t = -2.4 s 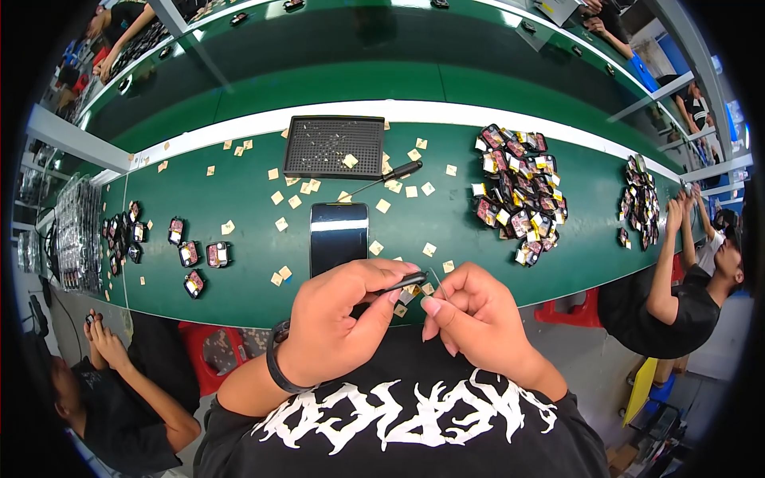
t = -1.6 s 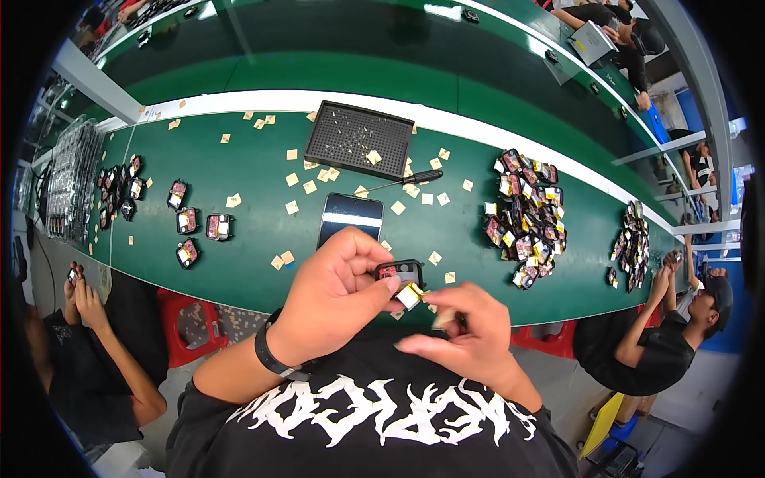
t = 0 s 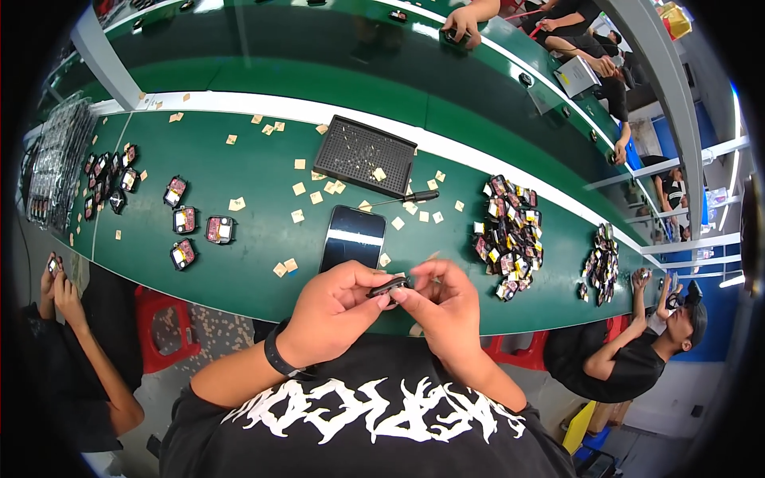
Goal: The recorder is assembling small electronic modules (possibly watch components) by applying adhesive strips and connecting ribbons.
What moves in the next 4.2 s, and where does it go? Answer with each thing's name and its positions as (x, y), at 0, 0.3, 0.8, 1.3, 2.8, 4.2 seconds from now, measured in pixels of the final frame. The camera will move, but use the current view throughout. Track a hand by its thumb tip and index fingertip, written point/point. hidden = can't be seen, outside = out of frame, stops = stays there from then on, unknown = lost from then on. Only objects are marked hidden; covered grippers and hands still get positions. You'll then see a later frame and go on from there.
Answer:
black watch module with battery: (388, 286) (385, 292) (380, 300) (371, 305) (208, 223) (208, 223)
thin metal tweezers: hidden (417, 270) (427, 290) hidden (466, 287) (434, 295)
left hand: (384, 299)/(390, 282) (383, 306)/(394, 282) (374, 309)/(390, 286) (354, 305)/(370, 292) (408, 293)/(412, 264) (400, 283)/(410, 266)
right hand: (400, 286)/(409, 280) (394, 294)/(399, 290) (396, 305)/(393, 297) (395, 317)/(395, 304) (471, 308)/(460, 293) (421, 311)/(429, 311)

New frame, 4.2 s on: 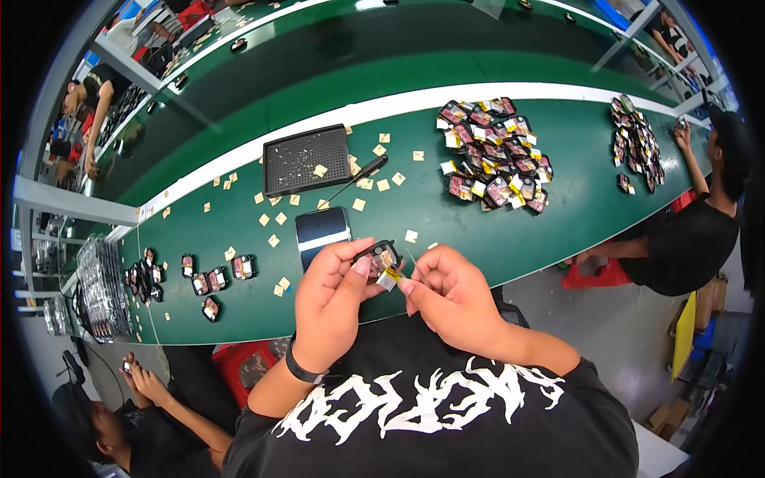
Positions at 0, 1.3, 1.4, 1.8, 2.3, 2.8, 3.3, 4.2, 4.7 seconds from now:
black watch module with battery: (379, 262) (381, 267) (382, 268) (384, 271) (384, 285) (377, 303) (354, 294) (181, 272) (185, 275)
thin metal tweezers: (414, 262) (429, 252) (430, 255) (426, 268) (439, 238) (437, 267) (477, 304) (546, 222) (543, 236)
left hand: (362, 265)/(371, 244) (391, 274)/(388, 260) (393, 278)/(389, 263) (391, 285)/(394, 268) (390, 293)/(394, 279) (370, 297)/(389, 281) (361, 298)/(380, 276) (189, 274)/(179, 271) (283, 259)/(271, 236)
right hand: (404, 283)/(416, 280) (409, 276)/(408, 270) (410, 275)/(410, 267) (413, 279)/(414, 268) (407, 278)/(412, 265) (406, 298)/(398, 276) (415, 315)/(418, 285) (555, 218)/(551, 201) (548, 236)/(551, 221)

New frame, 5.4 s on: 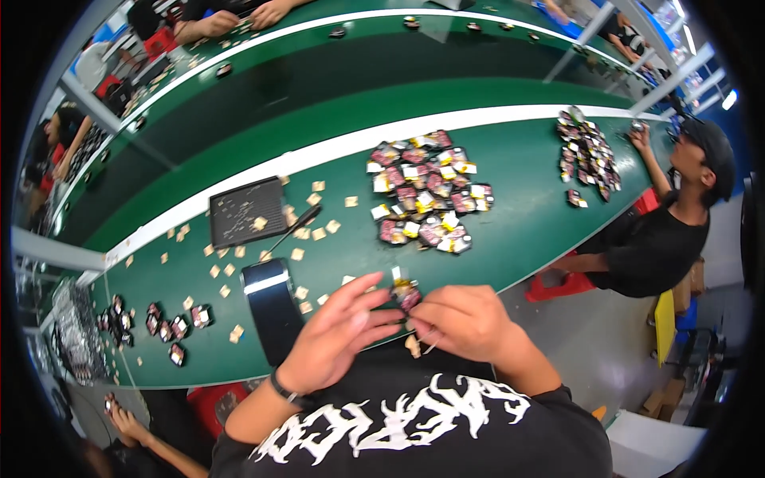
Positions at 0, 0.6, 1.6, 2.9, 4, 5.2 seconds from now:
black watch module with battery: (408, 295) (324, 304) (333, 314) (326, 311) (317, 318) (315, 320)
thin metal tweezers: (424, 348) (387, 300) (355, 309) (347, 314) (367, 293) (342, 301)
left hand: (362, 313)/(374, 280) (333, 323)/(354, 308) (321, 334)/(321, 327) (310, 327)/(317, 295) (318, 329)/(322, 294) (319, 328)/(326, 295)
right hand: (424, 319)/(425, 310) (390, 318)/(385, 308) (352, 331)/(356, 322) (350, 332)/(351, 326) (344, 316)/(342, 311) (337, 328)/(339, 324)

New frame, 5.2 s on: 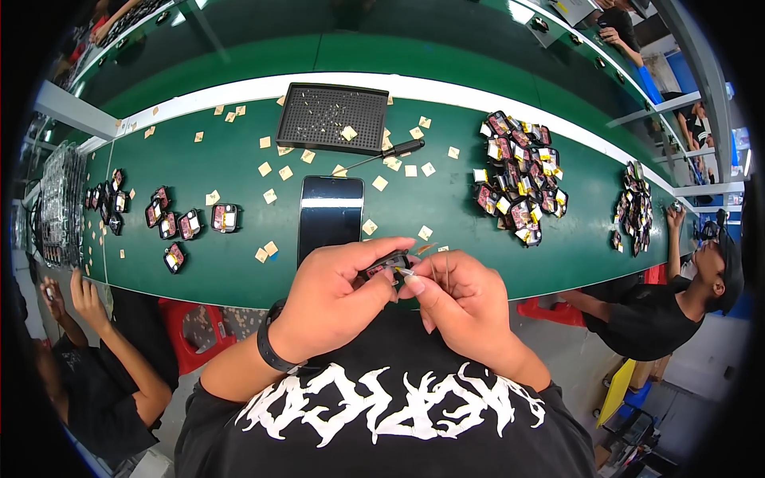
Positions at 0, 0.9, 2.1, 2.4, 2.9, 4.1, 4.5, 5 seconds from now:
black watch module with battery: (386, 265) (381, 274) (320, 262) (232, 259) (204, 248) stops
black watch module with battery: hidden hidden hidden hidden (482, 259) (397, 263) (385, 267) (398, 272)
thin metal tweezers: (428, 253) (433, 223) hidden hidden (502, 296) (418, 264) (427, 280) (422, 280)
left hand: (388, 275)/(407, 241) (381, 284)/(400, 242) (318, 279)/(329, 234) (236, 268)/(233, 249) (194, 259)/(185, 237) (376, 278)/(389, 255) (376, 278)/(384, 249) (378, 287)/(382, 271)
right hand: (414, 282)/(411, 277) (414, 266)/(419, 251) (530, 248)/(544, 232) (537, 249)/(541, 241) (482, 283)/(496, 268) (411, 286)/(412, 282) (436, 291)/(435, 281) (415, 293)/(420, 290)

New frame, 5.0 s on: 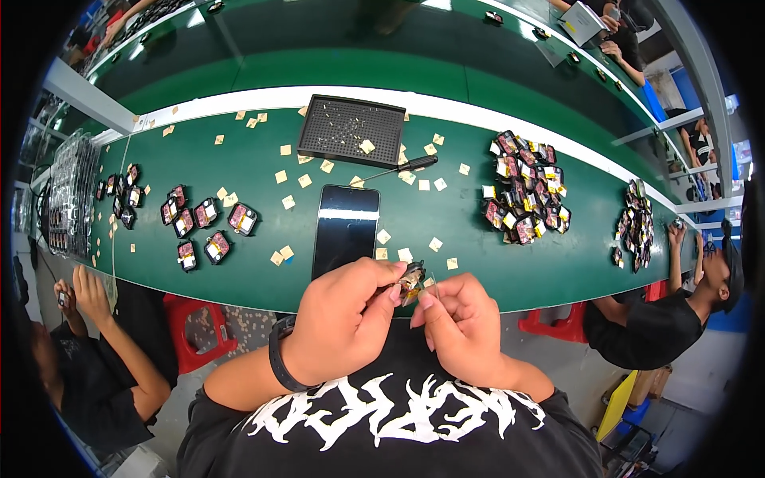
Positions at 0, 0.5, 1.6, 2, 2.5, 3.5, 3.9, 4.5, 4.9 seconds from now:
black watch module with battery: (410, 278) (402, 281) (399, 275) (402, 278) (400, 289) (377, 298) (210, 232) (196, 213) (196, 213)
black watch module with battery: hidden hidden hidden hidden hidden hidden hidden (491, 264) (401, 256)
thin metal tweezers: (430, 288) (427, 298) (427, 266) (453, 269) (423, 266) hidden hidden (500, 300) (456, 262)
left hand: (390, 292)/(395, 277) (393, 292)/(399, 270) (400, 286)/(411, 261) (396, 294)/(410, 265) (391, 301)/(408, 270) (361, 309)/(387, 263) (216, 235)/(207, 227) (345, 259)/(361, 235) (402, 267)/(409, 227)
right hand: (424, 300)/(428, 297) (416, 324)/(429, 296) (413, 288)/(412, 283) (415, 281)/(420, 276) (409, 290)/(411, 290) (493, 274)/(499, 263) (527, 254)/(536, 232) (500, 280)/(501, 260) (453, 287)/(454, 256)

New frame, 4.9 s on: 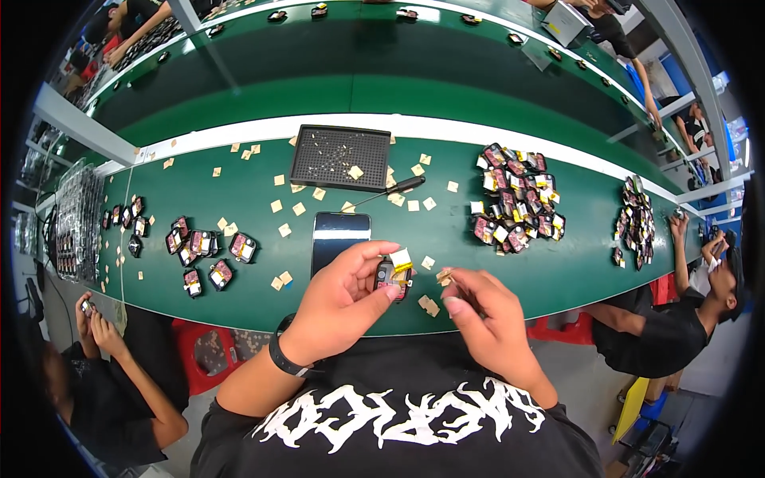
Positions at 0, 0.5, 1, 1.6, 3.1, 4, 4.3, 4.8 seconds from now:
black watch module with battery: (393, 276) (388, 273) (391, 276) (387, 279) (394, 285) (394, 291) stops
thin metal tweezers: (448, 278) (419, 280) (418, 277) (422, 285) (423, 307) stops
left hand: (395, 287)/(400, 248) (378, 286)/(386, 264) (380, 285)/(387, 262) (380, 287)/(388, 265) (387, 290)/(402, 265) (381, 301)/(404, 273) (383, 297)/(400, 273) (384, 300)/(399, 279)
right hand: (446, 304)/(446, 273) (431, 296)/(419, 282) (412, 293)/(407, 292) (418, 303)/(419, 300) (408, 331)/(421, 299) (420, 308)/(422, 303) (418, 313)/(419, 306) (419, 315)/(421, 305)

